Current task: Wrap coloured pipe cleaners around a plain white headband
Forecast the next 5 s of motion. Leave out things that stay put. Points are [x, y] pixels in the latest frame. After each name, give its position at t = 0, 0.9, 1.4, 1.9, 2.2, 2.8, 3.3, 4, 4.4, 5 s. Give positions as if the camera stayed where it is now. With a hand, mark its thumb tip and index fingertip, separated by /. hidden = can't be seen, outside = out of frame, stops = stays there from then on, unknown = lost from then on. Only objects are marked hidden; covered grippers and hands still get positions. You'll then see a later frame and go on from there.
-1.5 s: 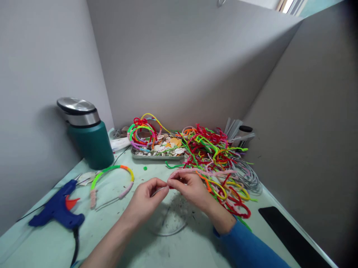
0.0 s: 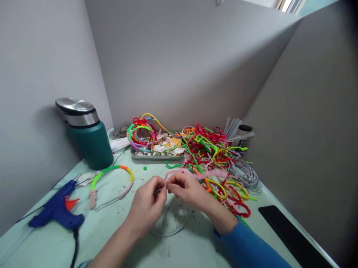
white headband with red-wrapped end: [167, 235] [166, 239] [164, 251] [166, 250] [165, 245] [164, 241] [164, 240] [165, 244] [166, 248] [166, 249]
pale pink pipe cleaner: [194, 175] [201, 180] [178, 156] [169, 157] [161, 163] [165, 164] [165, 163] [168, 165] [168, 166] [166, 191]
left hand: [166, 188]/[166, 191] [166, 185]/[168, 188] [163, 184]/[162, 187] [162, 183]/[164, 184] [164, 183]/[168, 184] [165, 186]/[170, 182] [165, 185]/[170, 182] [164, 185]/[169, 182] [164, 184]/[169, 183] [166, 184]/[167, 188]

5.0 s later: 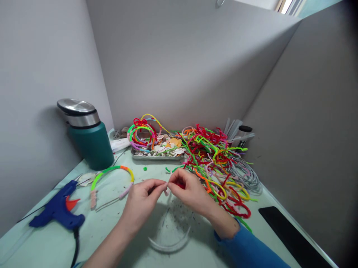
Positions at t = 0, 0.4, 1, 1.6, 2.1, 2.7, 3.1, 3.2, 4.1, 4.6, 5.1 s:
white headband with red-wrapped end: [166, 249] [165, 247] [164, 246] [164, 241] [164, 245] [164, 245] [164, 241] [163, 240] [163, 242] [164, 237] [165, 236]
pale pink pipe cleaner: [167, 191] [164, 196] [165, 198] [159, 191] [171, 208] [197, 178] [184, 162] [179, 158] [162, 159] [169, 157] [158, 161]
left hand: [166, 184]/[168, 189] [166, 183]/[165, 189] [165, 181]/[166, 190] [162, 180]/[163, 187] [164, 183]/[165, 188] [169, 188]/[170, 196] [166, 183]/[166, 190] [165, 183]/[164, 187] [163, 181]/[160, 186] [162, 184]/[169, 179] [163, 183]/[169, 182]
right hand: [170, 185]/[171, 185] [169, 183]/[169, 184] [169, 186]/[167, 186] [164, 197]/[162, 198] [167, 191]/[162, 192] [172, 178]/[168, 181] [168, 181]/[165, 182] [167, 183]/[163, 184] [165, 187]/[165, 190] [167, 182]/[168, 186] [168, 183]/[168, 186]

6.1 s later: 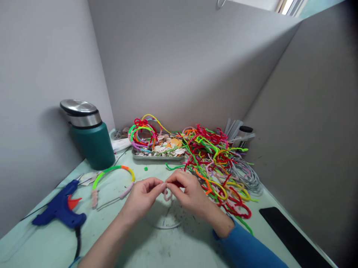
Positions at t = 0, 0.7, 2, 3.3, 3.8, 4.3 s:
white headband with red-wrapped end: [165, 228] [165, 228] [165, 233] [165, 227] [165, 236] [166, 226]
pale pink pipe cleaner: [167, 197] [165, 198] [173, 202] [156, 152] [156, 153] [156, 165]
left hand: [167, 183]/[166, 193] [166, 183]/[165, 198] [163, 186]/[167, 187] [161, 177]/[160, 181] [163, 183]/[167, 177] [165, 183]/[168, 181]

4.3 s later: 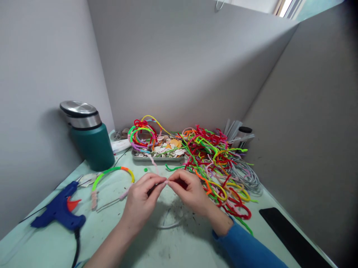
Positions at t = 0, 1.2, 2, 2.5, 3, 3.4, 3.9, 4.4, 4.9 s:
white headband with red-wrapped end: [166, 228] [168, 224] [167, 233] [166, 240] [165, 241] [164, 235] [163, 250] [142, 257] [139, 255]
pale pink pipe cleaner: [156, 166] [165, 189] [161, 212] [156, 206] [148, 182] [129, 183] [137, 175] [165, 175] [171, 175]
left hand: [165, 184]/[168, 182] [167, 185]/[170, 187] [166, 188]/[167, 188] [167, 187]/[166, 193] [164, 180]/[163, 195] [164, 179]/[162, 193] [165, 184]/[165, 194] [175, 200]/[171, 213] [176, 201]/[171, 215]
right hand: [169, 182]/[169, 185] [172, 183]/[170, 187] [170, 184]/[168, 188] [170, 186]/[168, 190] [167, 187]/[167, 193] [167, 185]/[167, 189] [171, 178]/[167, 186] [165, 187]/[169, 190] [171, 177]/[171, 181]

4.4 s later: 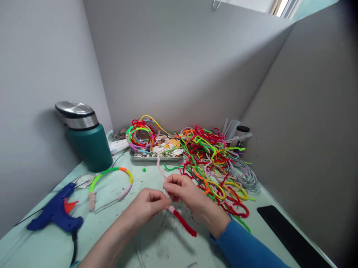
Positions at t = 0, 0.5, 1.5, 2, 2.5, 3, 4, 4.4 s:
white headband with red-wrapped end: [140, 258] [137, 256] [133, 256] [147, 259] [157, 255] [159, 252] [159, 232] [161, 239]
pale pink pipe cleaner: [163, 175] [169, 175] [178, 184] [164, 173] [169, 170] [172, 171] [181, 181] [183, 191]
left hand: [173, 200]/[169, 213] [174, 201]/[170, 215] [174, 204]/[169, 216] [172, 193]/[167, 208] [174, 194]/[172, 198] [173, 194]/[170, 200] [156, 175]/[157, 178] [158, 176]/[159, 180]
right hand: [163, 187]/[167, 190] [169, 177]/[169, 181] [185, 162]/[181, 165] [166, 186]/[165, 188] [169, 179]/[170, 182] [170, 179]/[171, 181] [166, 184]/[163, 186] [165, 191]/[157, 188]

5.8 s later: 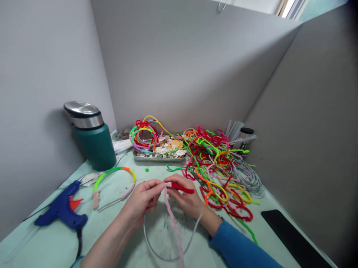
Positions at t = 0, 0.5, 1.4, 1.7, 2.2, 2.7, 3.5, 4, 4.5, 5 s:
white headband with red-wrapped end: [162, 258] [160, 264] [161, 259] [143, 257] [157, 264] [163, 247] [164, 244] [164, 244] [164, 244] [159, 244]
pale pink pipe cleaner: [172, 218] [159, 223] [150, 168] [159, 173] [173, 171] [175, 168] [183, 182] [180, 189] [179, 190] [172, 198]
left hand: [166, 183]/[167, 189] [169, 185]/[172, 191] [166, 181]/[161, 193] [173, 190]/[168, 204] [178, 199]/[178, 200] [175, 195]/[173, 192] [163, 177]/[164, 182] [164, 179]/[167, 180] [165, 186]/[168, 178] [163, 182]/[166, 190]
right hand: [166, 189]/[164, 184] [167, 189]/[167, 185] [168, 190]/[167, 183] [169, 182]/[164, 185] [171, 180]/[172, 185] [172, 180]/[173, 184] [169, 183]/[168, 183] [166, 188]/[161, 188] [167, 187]/[162, 185] [169, 184]/[167, 181]

